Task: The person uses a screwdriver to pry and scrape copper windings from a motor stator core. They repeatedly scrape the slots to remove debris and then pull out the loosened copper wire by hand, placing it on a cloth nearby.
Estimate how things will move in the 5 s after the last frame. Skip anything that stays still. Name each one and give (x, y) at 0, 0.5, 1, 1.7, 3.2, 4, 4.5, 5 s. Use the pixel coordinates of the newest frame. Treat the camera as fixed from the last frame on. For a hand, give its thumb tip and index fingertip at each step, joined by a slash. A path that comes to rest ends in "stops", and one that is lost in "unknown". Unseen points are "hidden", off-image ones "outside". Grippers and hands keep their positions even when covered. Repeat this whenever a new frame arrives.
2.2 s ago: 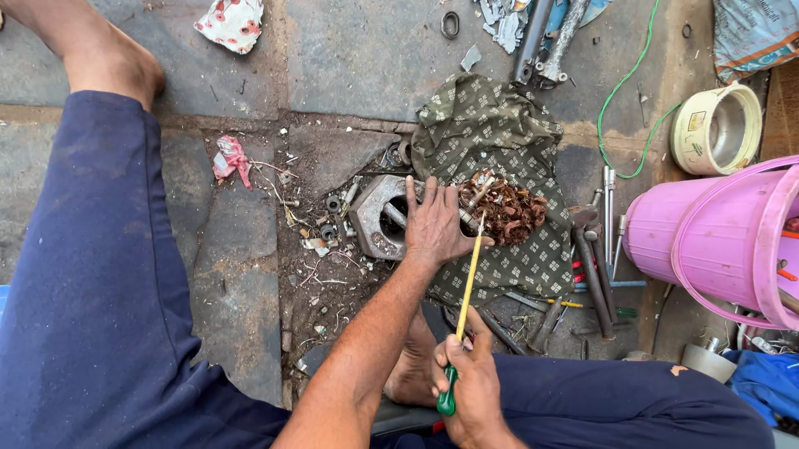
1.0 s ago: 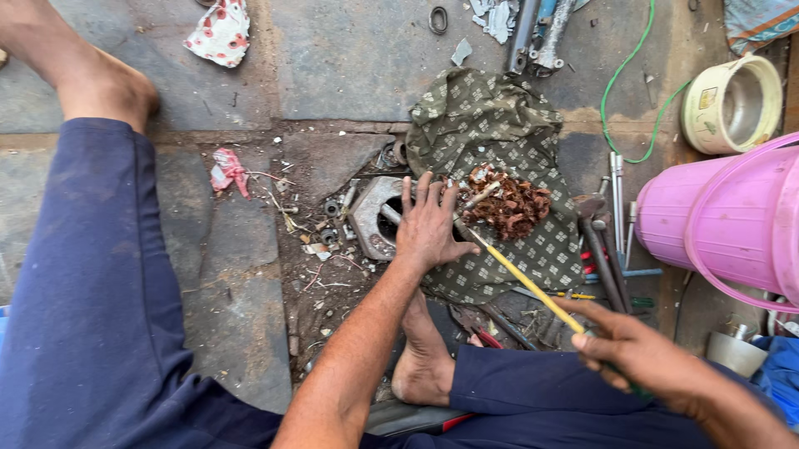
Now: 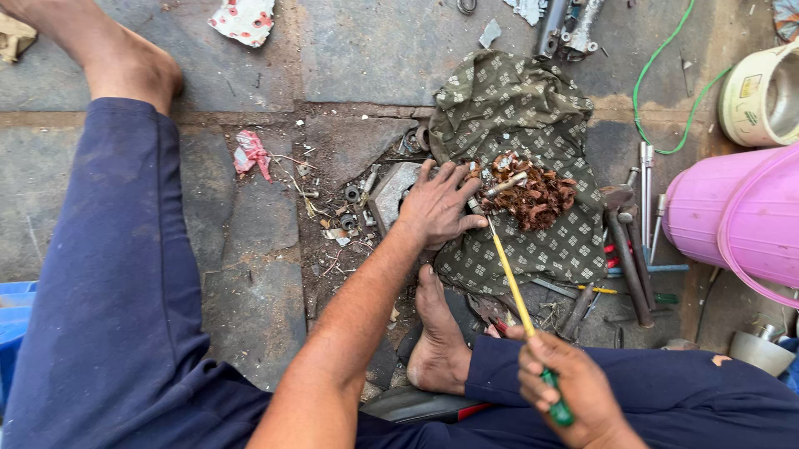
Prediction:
yellow screwdriver with green handle: (527, 322) (481, 318) (471, 298) (527, 339) (523, 329) (531, 314) (478, 317) (451, 310)
left hand: (487, 224)/(475, 180) (483, 220)/(467, 177) (493, 219)/(469, 178) (484, 236)/(470, 180) (483, 250)/(460, 184) stops
right hand: (538, 342)/(511, 336) (475, 337)/(462, 336) (454, 319)/(437, 318) (521, 367)/(497, 364) (527, 371)/(531, 323) (521, 333)/(525, 300) (470, 338)/(478, 310) (431, 339)/(421, 330)

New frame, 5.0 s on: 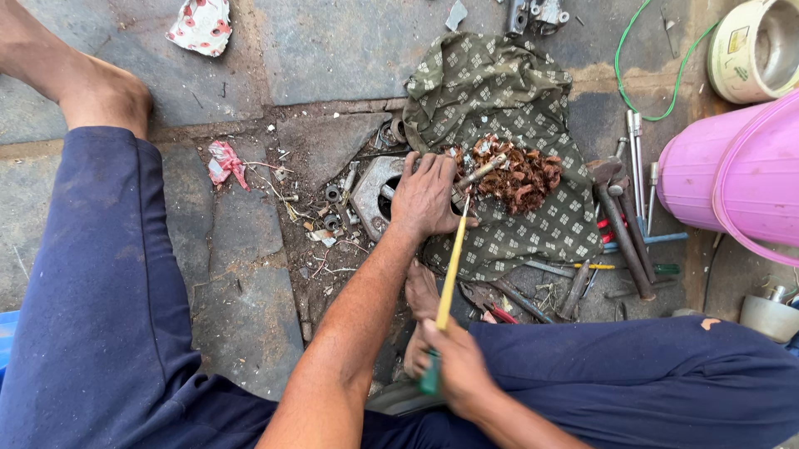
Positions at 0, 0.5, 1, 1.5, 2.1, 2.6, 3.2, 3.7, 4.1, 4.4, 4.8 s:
yellow screwdriver with green handle: (447, 297) (510, 302) (517, 304) (535, 300) (464, 306) (408, 283) (513, 310) (509, 307) (501, 306) (498, 308) (450, 305)
left hand: (474, 231)/(447, 165) (470, 226)/(457, 177) (474, 229)/(458, 172) (470, 230)/(456, 174) (456, 224)/(450, 167) (464, 229)/(450, 164) (470, 228)/(458, 171) (458, 224)/(455, 179) (464, 229)/(456, 179) (462, 228)/(455, 180) (459, 222)/(452, 178)
right hand: (429, 328)/(419, 320) (526, 348)/(519, 313) (535, 346)/(531, 314) (544, 329)/(538, 297) (461, 329)/(445, 337) (389, 293)/(373, 289) (505, 374)/(502, 349) (510, 352)/(507, 317) (502, 349)/(494, 313) (491, 341)/(482, 319) (434, 321)/(430, 328)

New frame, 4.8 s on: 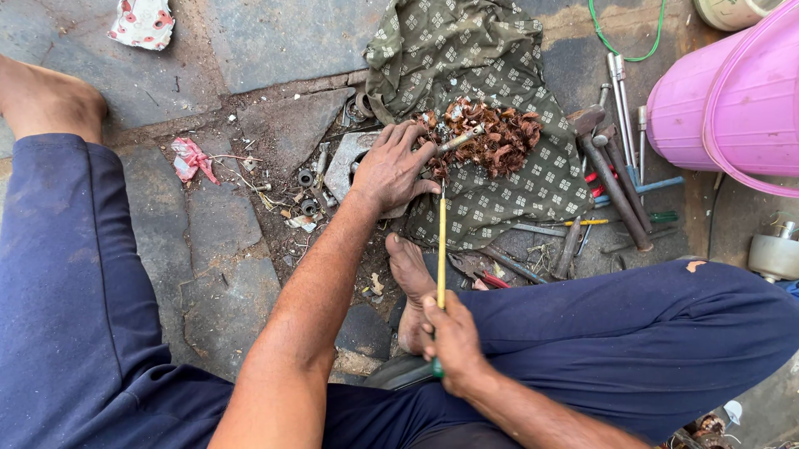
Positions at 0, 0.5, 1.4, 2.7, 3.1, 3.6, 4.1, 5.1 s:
yellow screwdriver with green handle: (441, 279) (388, 256) (487, 298) (520, 294) (532, 288) (497, 278) (484, 281) (488, 275)
motor stator core with shaft: (428, 156) (427, 152) (439, 152) (481, 176) (461, 155) (439, 162) stops
left hand: (441, 194)/(429, 150) (442, 189)/(428, 145) (448, 202)/(443, 135) (477, 218)/(479, 189) (478, 199)/(469, 153) (450, 207)/(458, 148) (433, 218)/(439, 140) (432, 203)/(441, 146)
right hand: (426, 297)/(423, 305) (358, 266)/(354, 274) (462, 334)/(456, 344) (497, 321)/(487, 323) (507, 312)/(494, 320) (479, 311)/(467, 309) (489, 333)/(487, 287) (482, 312)/(489, 264)

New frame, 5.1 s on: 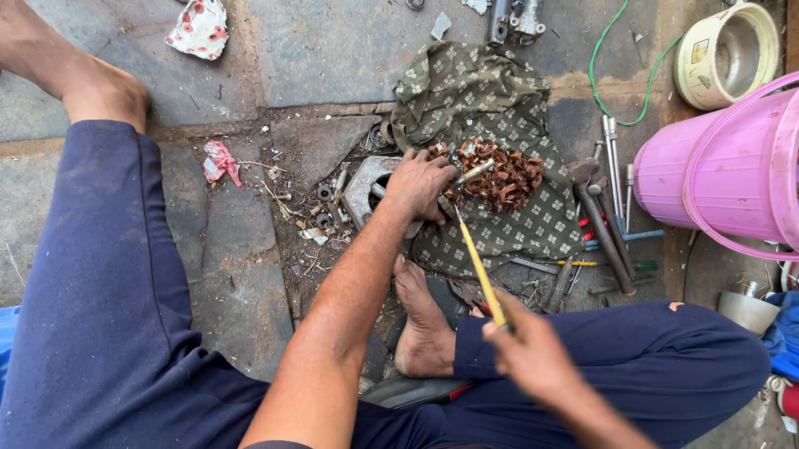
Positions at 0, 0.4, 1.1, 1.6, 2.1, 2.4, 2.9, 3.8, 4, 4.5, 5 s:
yellow screwdriver with green handle: (489, 294) (439, 299) (393, 264) (401, 277) (486, 322) (491, 299) (506, 288) (495, 285) (487, 279) (447, 280) (397, 237)
motor stator core with shaft: (444, 190) (443, 183) (444, 179) (443, 179) (446, 185) (447, 180) (444, 175) (440, 172) (438, 173) (434, 167) (439, 161)
left hand: (438, 226)/(450, 177) (426, 211)/(446, 175) (425, 209)/(438, 171) (433, 220)/(440, 170) (451, 232)/(453, 167) (451, 221)/(447, 171) (447, 218)/(446, 166) (441, 219)/(445, 159) (441, 208)/(444, 161) (456, 174)/(431, 164) (452, 159)/(433, 160)
right hand: (483, 328)/(490, 285) (425, 316)/(432, 297) (366, 263)/(355, 262) (378, 285)/(386, 254) (487, 346)/(472, 331) (489, 324)/(476, 306) (509, 307)/(498, 286) (497, 300)/(483, 285) (486, 294)/(475, 279) (440, 289)/(432, 297) (353, 252)/(355, 248)

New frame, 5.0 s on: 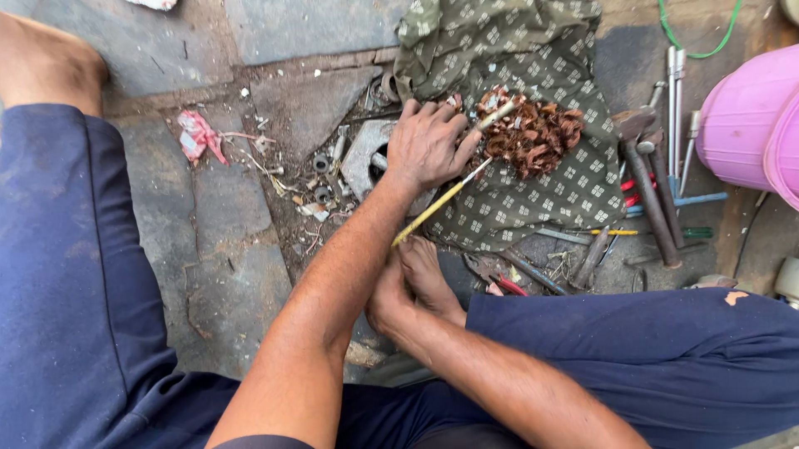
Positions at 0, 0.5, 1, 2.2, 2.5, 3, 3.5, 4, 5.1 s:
yellow screwdriver with green handle: (409, 229) (513, 317) (507, 301) (512, 298) (529, 294) (469, 295) (426, 261) (524, 307) (574, 292)
motor stator core with shaft: (462, 137) (460, 147) (466, 137) (465, 160) (464, 163) (463, 158) (469, 156) (463, 159) (460, 166)
left hand: (478, 137)/(455, 135) (488, 168)/(464, 125) (461, 190)/(463, 131) (465, 222)/(463, 148) (463, 219)/(470, 143) (458, 204)/(462, 144) (476, 206)/(460, 148) (475, 213)/(471, 141) (469, 201)/(458, 163)
right hand: (358, 248)/(361, 242) (503, 350)/(490, 328) (502, 336)/(492, 305) (520, 347)/(515, 304) (543, 330)/(532, 290) (461, 322)/(465, 294) (392, 284)/(392, 276) (521, 351)/(513, 305) (584, 318)/(557, 275)

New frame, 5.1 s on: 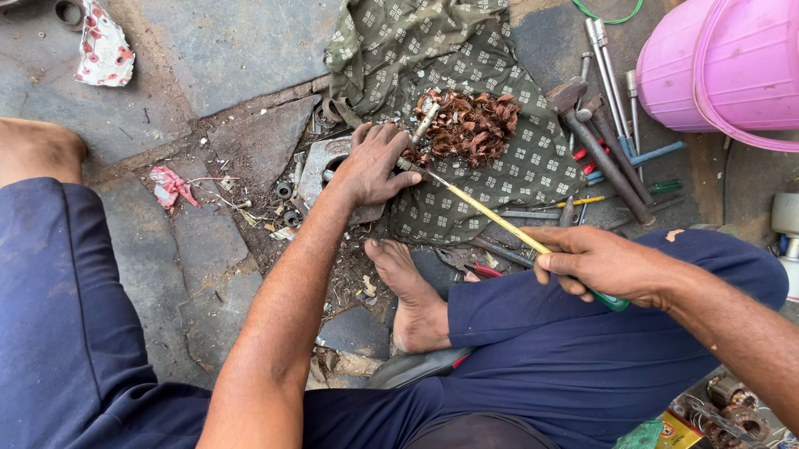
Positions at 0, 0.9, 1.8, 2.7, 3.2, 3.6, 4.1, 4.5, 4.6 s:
yellow screwdriver with green handle: (526, 239) (465, 252) (489, 260) (477, 250) (483, 252) (502, 255) (508, 266) (515, 225) (508, 194)
motor stator core with shaft: (406, 153) (405, 152) (403, 152) (406, 155) (406, 163) (414, 159) (422, 144) (405, 131) (407, 134)
left hand: (421, 183)/(405, 151) (424, 169)/(400, 145) (427, 182)/(402, 145) (433, 179)/(405, 124) (436, 193)/(382, 130) (431, 192)/(387, 117) (446, 171)/(397, 98) (402, 132)/(382, 114) (397, 131)/(389, 121)
right hand: (535, 260)/(511, 229) (462, 276)/(453, 252) (497, 289)/(478, 266) (480, 271)/(465, 259) (487, 274)/(470, 263) (507, 277)/(489, 269) (516, 291)/(493, 274) (508, 264)/(499, 243) (501, 227)/(500, 207)

